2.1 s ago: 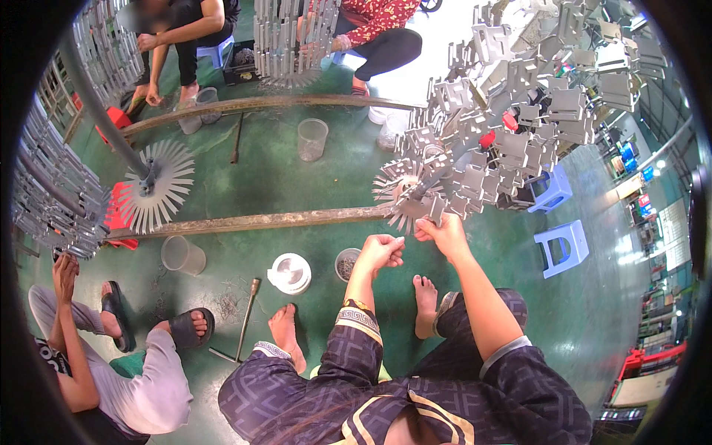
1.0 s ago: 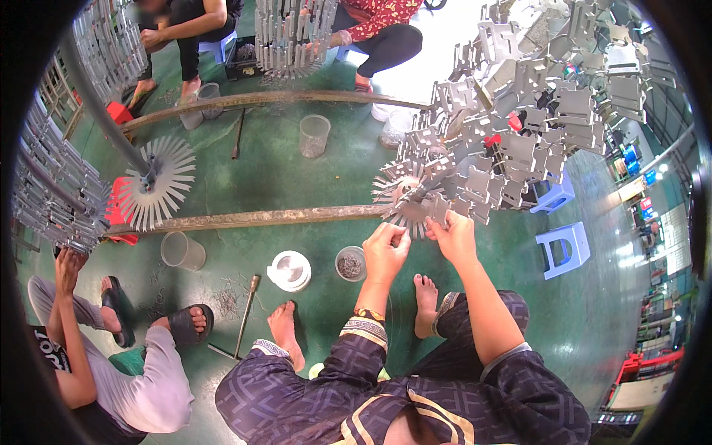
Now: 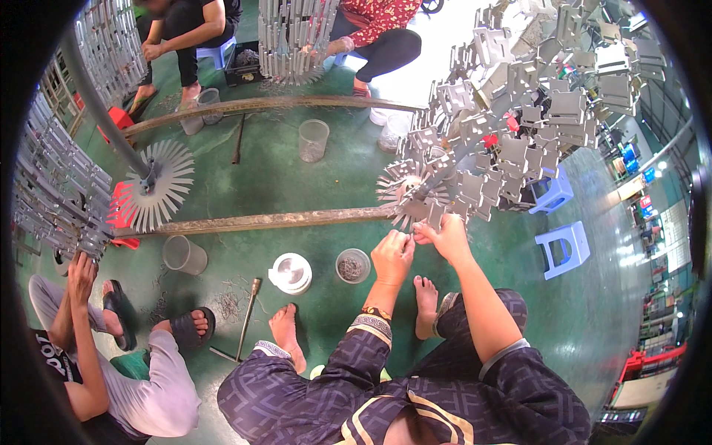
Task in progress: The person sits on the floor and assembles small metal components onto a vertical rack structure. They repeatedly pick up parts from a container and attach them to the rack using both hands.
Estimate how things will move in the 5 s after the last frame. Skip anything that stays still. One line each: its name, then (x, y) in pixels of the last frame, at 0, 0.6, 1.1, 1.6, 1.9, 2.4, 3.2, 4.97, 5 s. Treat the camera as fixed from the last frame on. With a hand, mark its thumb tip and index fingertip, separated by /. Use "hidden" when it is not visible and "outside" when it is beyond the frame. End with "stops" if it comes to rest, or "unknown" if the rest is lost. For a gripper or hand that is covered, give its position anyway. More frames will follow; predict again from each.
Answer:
flat grey metal bracket: (435, 214) (438, 212) (439, 212) (434, 215) (438, 219) (445, 228) (443, 234) (443, 217) (443, 217)
left hand: (412, 239)/(406, 241) (418, 244)/(413, 233) (413, 237)/(414, 239) (402, 231)/(404, 228) (413, 238)/(417, 239) (417, 242)/(423, 241) (419, 245)/(422, 246) (416, 246)/(414, 245) (417, 246)/(415, 245)
right hand: (418, 225)/(420, 225) (420, 223)/(422, 224) (420, 223)/(422, 224) (418, 227)/(421, 229) (420, 232)/(421, 230) (426, 242)/(427, 233) (440, 243)/(444, 249) (432, 224)/(437, 230) (432, 224)/(437, 230)

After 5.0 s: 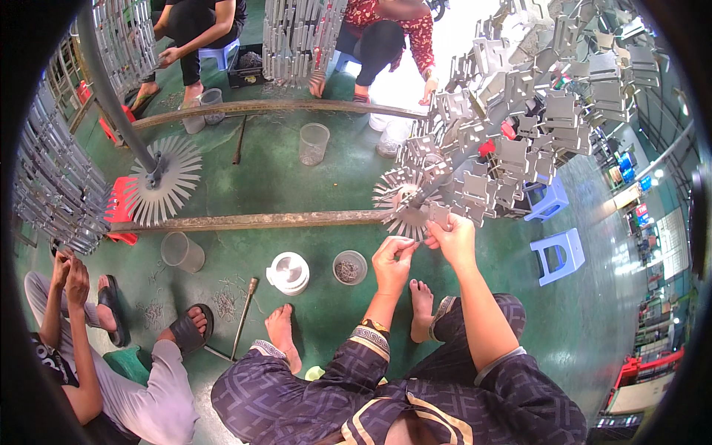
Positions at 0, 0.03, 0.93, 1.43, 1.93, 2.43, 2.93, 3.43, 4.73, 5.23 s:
right hand: (429, 223)/(434, 229) (429, 223)/(434, 229) (423, 228)/(428, 229) (422, 226)/(425, 223) (418, 224)/(422, 220) (421, 219)/(423, 218) (423, 216)/(425, 222) (427, 214)/(439, 230) (426, 219)/(429, 219) (423, 220)/(424, 220)

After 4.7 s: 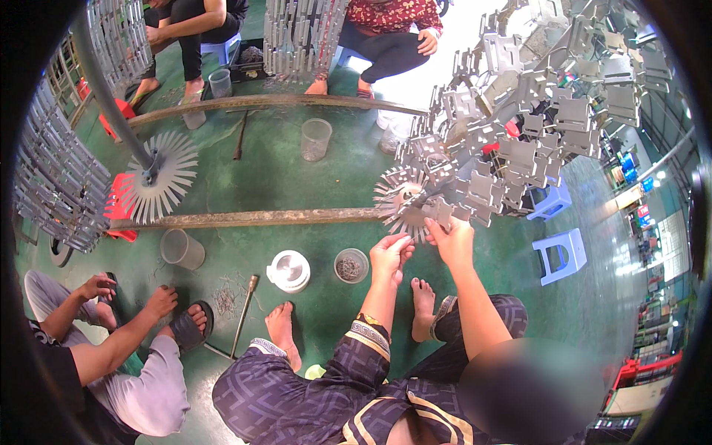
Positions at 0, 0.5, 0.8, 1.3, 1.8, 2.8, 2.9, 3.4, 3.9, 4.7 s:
left hand: (407, 238)/(405, 235) (406, 241)/(406, 237) (409, 239)/(409, 235) (406, 238)/(406, 236) (410, 238)/(409, 237) (392, 240)/(392, 244) (393, 239)/(394, 244) (413, 235)/(412, 235) (412, 241)/(406, 241) (414, 226)/(414, 237)

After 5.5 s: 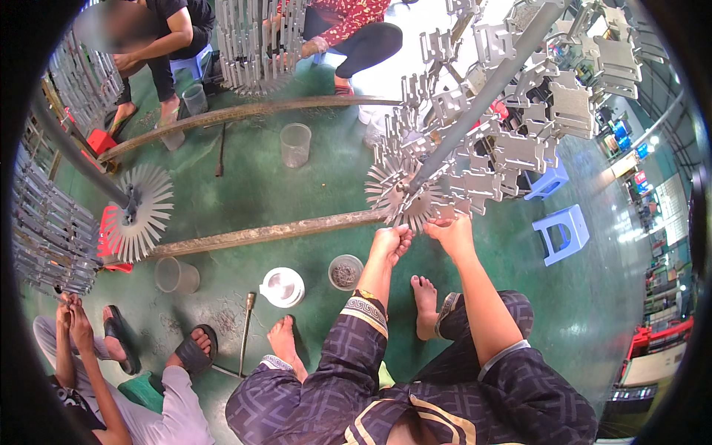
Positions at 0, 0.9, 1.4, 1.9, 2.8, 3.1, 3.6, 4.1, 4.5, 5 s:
rack hung with flat metal brackets: (495, 100) (496, 101) (484, 117) (473, 130) (457, 146) (455, 148) (449, 151) (458, 143) (474, 132) (494, 105)
small wire hook: hidden hidden hidden hidden hidden hidden hidden (225, 297) (213, 252) (412, 244)
left hand: (405, 225)/(410, 232) (423, 242)/(417, 247) (425, 241)/(420, 241) (425, 244)/(419, 246) (382, 308)/(383, 304) (336, 343)/(334, 340) (238, 294)/(236, 298) (240, 289)/(238, 296) (210, 268)/(210, 268) (409, 250)/(408, 246)

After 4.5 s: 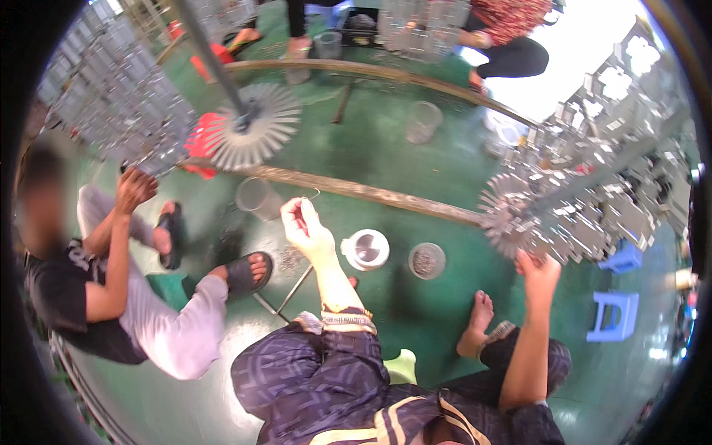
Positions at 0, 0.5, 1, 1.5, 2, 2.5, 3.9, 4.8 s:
rack hung with flat metal brackets: (590, 178) (613, 160) (609, 154) (614, 156) (612, 158) (605, 160) (574, 180) (588, 166)
small wire hook: (314, 194) (503, 259) (499, 247) (502, 256) (501, 262) hidden hidden hidden
left hand: (305, 208)/(305, 207) (498, 264)/(500, 260) (495, 249)/(496, 249) (494, 251)/(495, 257) (495, 255)/(496, 261) (423, 277)/(415, 282) (392, 317)/(389, 315) (352, 284)/(350, 283)

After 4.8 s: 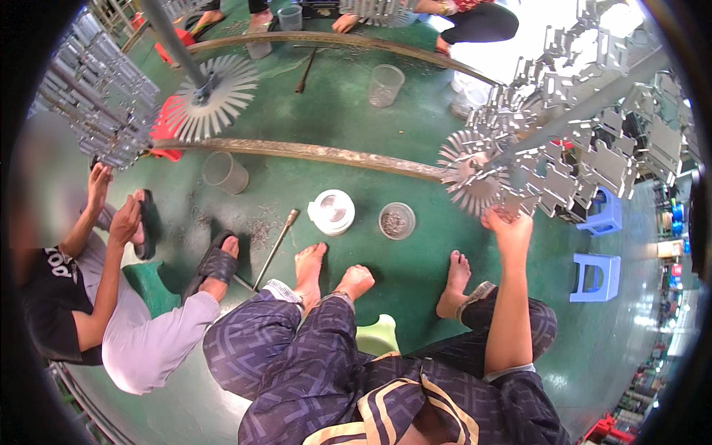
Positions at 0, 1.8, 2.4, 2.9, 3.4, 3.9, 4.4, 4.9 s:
rack hung with flat metal brackets: (564, 122) (570, 127) (553, 138) (547, 137) (549, 144) (554, 139) (568, 127) (582, 116)
small wire hook: hidden hidden hidden hidden hidden hidden (259, 142) (475, 231)
left hand: (325, 248)/(323, 247) (464, 231)/(463, 230) (377, 264)/(377, 261) (274, 216)/(273, 220) (280, 218)/(278, 220) (281, 222)/(278, 222) (254, 145)/(252, 145) (465, 229)/(471, 230)

